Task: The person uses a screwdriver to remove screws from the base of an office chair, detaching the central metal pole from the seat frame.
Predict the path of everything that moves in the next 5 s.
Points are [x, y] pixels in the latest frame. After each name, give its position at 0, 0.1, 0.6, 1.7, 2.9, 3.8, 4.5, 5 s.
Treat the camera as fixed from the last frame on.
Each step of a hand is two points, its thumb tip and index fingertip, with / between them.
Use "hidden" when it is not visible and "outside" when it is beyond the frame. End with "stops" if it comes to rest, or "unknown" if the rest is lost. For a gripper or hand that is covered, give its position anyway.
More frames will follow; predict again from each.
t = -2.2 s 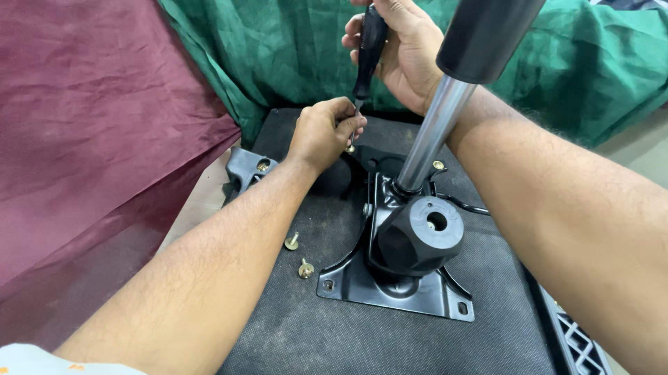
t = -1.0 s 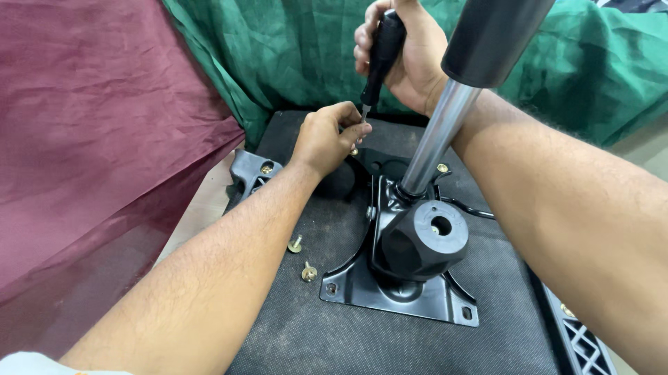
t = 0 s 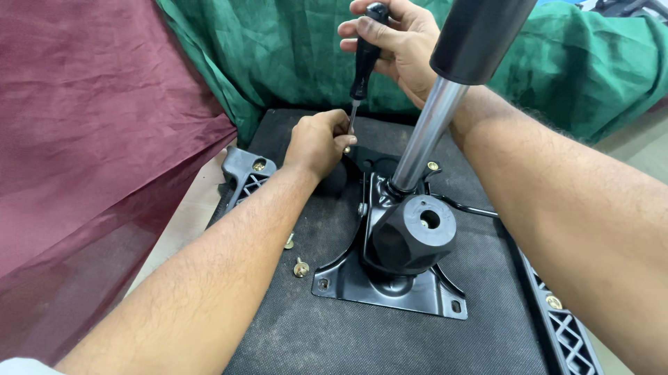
left hand: [354, 140]/[348, 133] [353, 142]/[348, 135] [354, 143]/[347, 137] [355, 141]/[346, 133] [348, 145]/[342, 139] [348, 148]/[349, 148] stops
right hand: [360, 19]/[354, 5] [358, 23]/[354, 10] [343, 46]/[350, 27] [361, 33]/outside [400, 165]/[408, 145] stops

